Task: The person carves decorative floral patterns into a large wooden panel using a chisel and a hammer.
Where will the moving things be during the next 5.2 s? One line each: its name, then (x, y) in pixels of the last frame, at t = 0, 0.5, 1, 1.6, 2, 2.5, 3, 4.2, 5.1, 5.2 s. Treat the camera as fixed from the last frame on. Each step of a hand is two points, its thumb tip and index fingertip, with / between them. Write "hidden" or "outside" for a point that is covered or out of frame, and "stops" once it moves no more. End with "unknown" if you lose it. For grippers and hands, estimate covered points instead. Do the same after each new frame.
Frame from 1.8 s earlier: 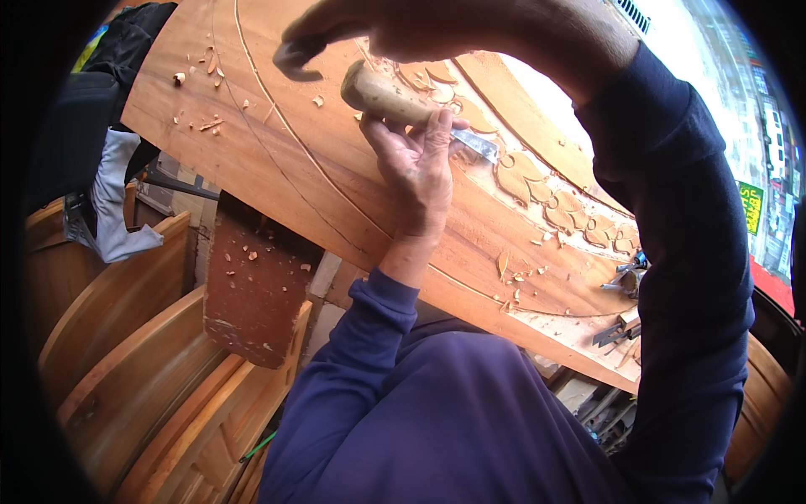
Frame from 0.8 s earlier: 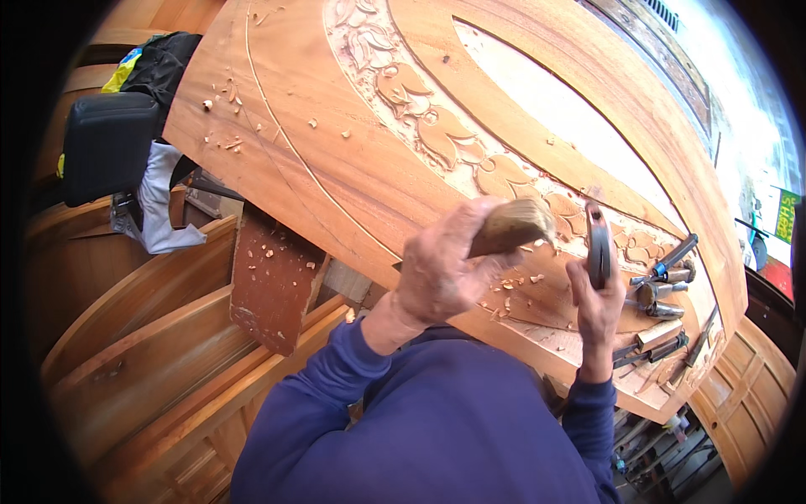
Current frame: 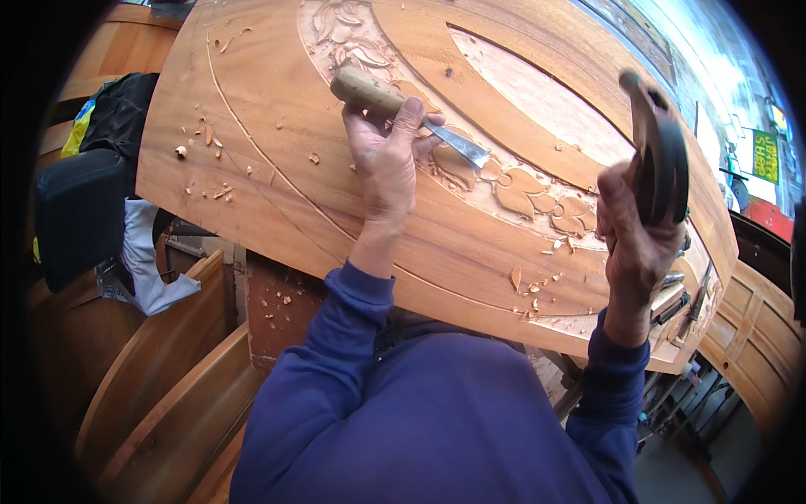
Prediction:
wooden-handled flat chisel: (405, 112) (401, 110) (399, 113) (407, 113) (393, 115) (420, 106) (405, 120) (400, 191) (544, 228) (542, 228)
claw hammer: (656, 151) (362, 13) (320, 68) (301, 48) (320, 27) (353, 47) (328, 83) (578, 136) (618, 330) (621, 331)
left hand: (416, 100)/(389, 90) (424, 106)/(386, 87) (425, 112)/(382, 94) (432, 112)/(389, 91) (406, 107)/(380, 95) (446, 111)/(405, 86) (430, 117)/(385, 96) (430, 198)/(421, 148) (568, 291)/(556, 239) (567, 292)/(555, 240)
right hand: (604, 184)/(621, 158) (359, 8)/outside (373, 36)/(332, 59) (376, 38)/(331, 57) (405, 3)/(315, 6) (417, 11)/(342, 33) (374, 36)/(321, 63) (556, 168)/(570, 107) (590, 327)/(613, 315) (593, 327)/(617, 315)

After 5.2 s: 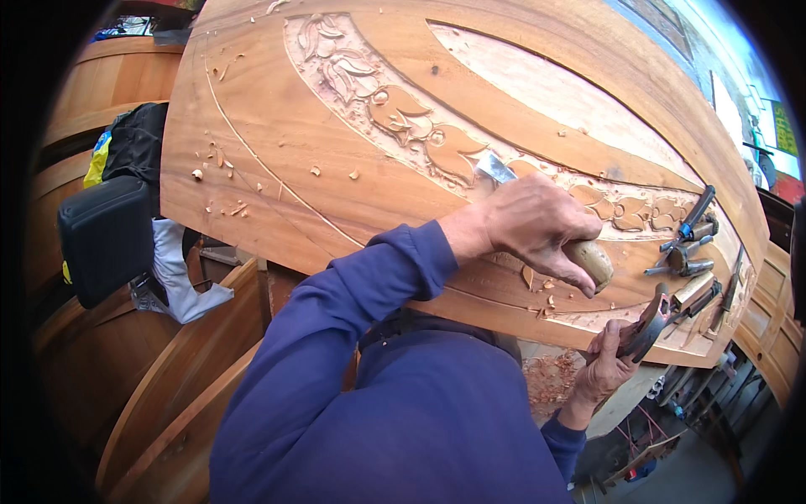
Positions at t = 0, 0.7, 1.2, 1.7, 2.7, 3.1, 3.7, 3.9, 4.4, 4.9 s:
wooden-handled flat chisel: (552, 222) (547, 222) (551, 218) (527, 231) (404, 206) (561, 249) (574, 178) (573, 177) (573, 177) (569, 162)
claw hammer: (645, 329) (610, 319) (634, 342) (604, 339) (571, 378) (661, 342) (709, 263) (725, 227) (682, 195) (682, 181)
left hand: (581, 290)/(566, 234) (573, 301)/(554, 237) (584, 295)/(560, 229) (531, 314)/(529, 240) (435, 270)/(427, 203) (604, 300)/(599, 241) (635, 203)/(611, 160) (635, 206)/(610, 161) (637, 207)/(608, 161) (632, 189)/(593, 129)
right hand: (615, 325)/(641, 311) (589, 309)/(617, 306) (594, 311)/(630, 311) (569, 311)/(600, 312) (558, 313)/(556, 331) (625, 318)/(659, 316) (675, 250)/(703, 229) (687, 220)/(706, 198) (655, 217)/(676, 182) (649, 203)/(677, 168)

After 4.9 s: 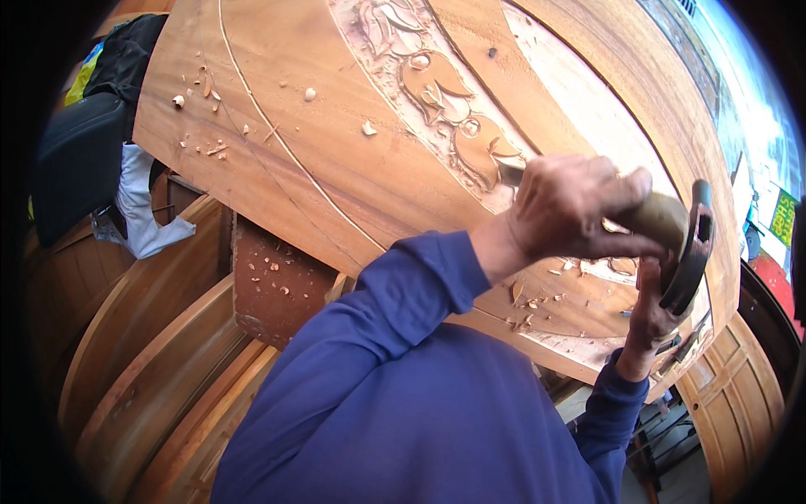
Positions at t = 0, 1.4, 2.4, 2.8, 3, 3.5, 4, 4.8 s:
wooden-handled flat chisel: (602, 204) (469, 141) (323, 213) (305, 223) (302, 223) (523, 169) (529, 159) (520, 168)
claw hammer: (689, 252) (633, 275) (589, 300) (605, 297) (610, 301) (613, 297) (612, 305) (758, 413)
left hand: (652, 254)/(639, 184) (528, 141)/(518, 88) (342, 208)/(316, 183) (339, 215)/(314, 192) (347, 215)/(329, 161) (615, 185)/(591, 143) (617, 159)/(592, 143) (569, 181)/(565, 146)
right hand: (651, 259)/(688, 238) (599, 286)/(646, 259) (566, 309)/(608, 289) (578, 303)/(618, 289) (582, 304)/(623, 291) (582, 302)/(621, 286) (587, 305)/(594, 304) (743, 352)/(756, 354)

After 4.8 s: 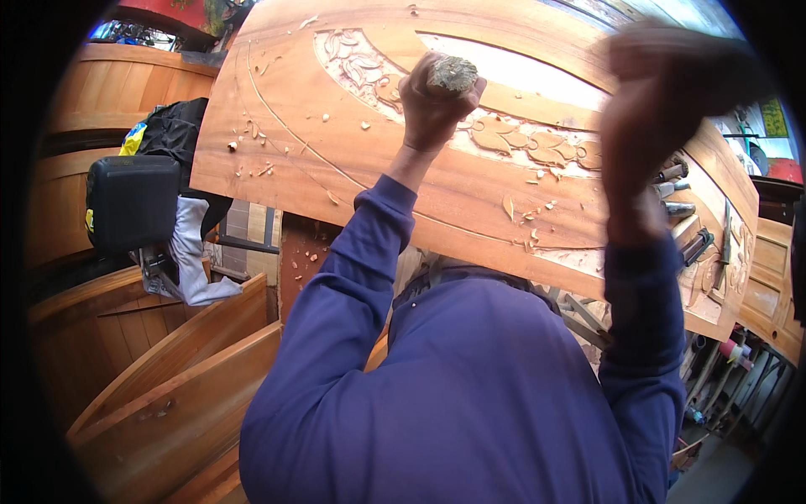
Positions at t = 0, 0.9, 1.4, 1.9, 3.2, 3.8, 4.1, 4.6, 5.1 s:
wooden-handled flat chisel: (447, 94) (455, 81) (464, 79) (464, 78) (342, 86) (387, 60) (499, 120) (489, 102) (478, 79)
claw hammer: (712, 73) (641, 99) hidden (518, 65) (595, 151) (598, 209) (605, 215) (606, 202) (658, 123)
left hand: (478, 88)/(464, 71) (488, 77)/(474, 75) (492, 84)/(482, 74) (500, 77)/(491, 58) (332, 61)/(344, 60) (419, 50)/(429, 40) (554, 119)/(547, 111) (538, 95)/(526, 81) (524, 57)/(510, 47)
right hand: (636, 59)/(628, 39) (628, 126)/(653, 77) (664, 19)/outside (548, 94)/(522, 39) (584, 174)/(598, 131) (576, 232)/(587, 210) (582, 232)/(598, 210) (582, 219)/(601, 192) (619, 141)/(657, 106)

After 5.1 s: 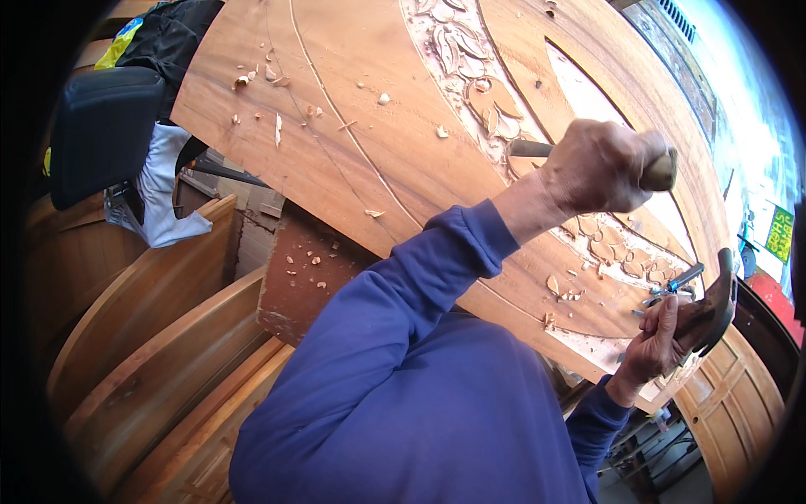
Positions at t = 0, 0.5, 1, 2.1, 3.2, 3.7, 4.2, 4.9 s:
wooden-handled flat chisel: (597, 160) (594, 161) (594, 160) (597, 113) (594, 132) (588, 123) (561, 131) (570, 128)
claw hammer: (708, 311) (712, 309) (714, 310) (641, 266) (632, 358) (686, 378) (622, 162) (772, 346)
left hand: (656, 176)/(653, 160) (653, 182)/(650, 165) (651, 180)/(649, 160) (645, 148)/(622, 121) (631, 171)/(617, 156) (635, 160)/(621, 137) (606, 181)/(616, 149) (612, 160)/(600, 148)
right hand: (673, 302)/(717, 292) (673, 302)/(721, 293) (674, 302)/(726, 295) (608, 276)/(655, 242) (592, 349)/(632, 341) (646, 359)/(689, 357) (653, 221)/(689, 175) (741, 324)/(765, 309)

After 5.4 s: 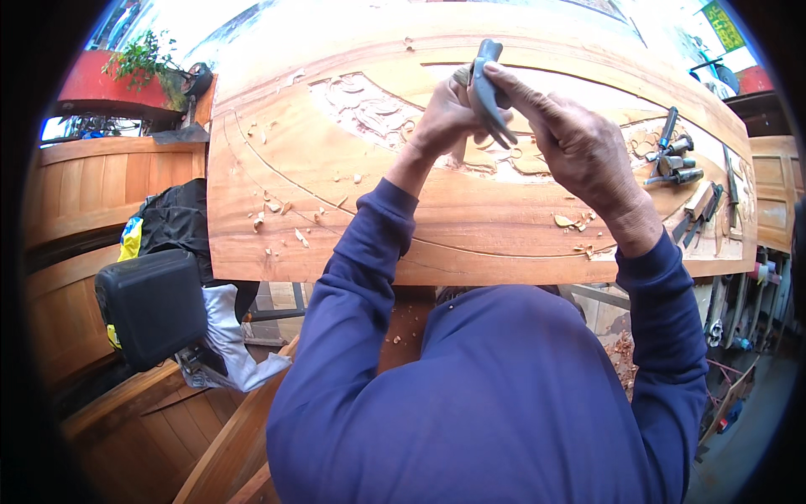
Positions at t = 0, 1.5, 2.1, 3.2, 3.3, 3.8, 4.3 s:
wooden-handled flat chisel: (463, 111) (441, 109) (469, 109) (362, 125) (401, 119) (472, 114) (470, 124)
claw hammer: (487, 93) (614, 101) hidden (643, 236) (647, 253) (658, 225) (689, 200)
left hand: (497, 104)/(496, 89) (470, 87)/(458, 86) (508, 102)/(495, 106) (325, 92)/(347, 88) (355, 95)/(382, 72) (495, 82)/(476, 82) (493, 108)/(474, 103)
right hand: (543, 122)/(497, 77) (621, 140)/(627, 78) unknown

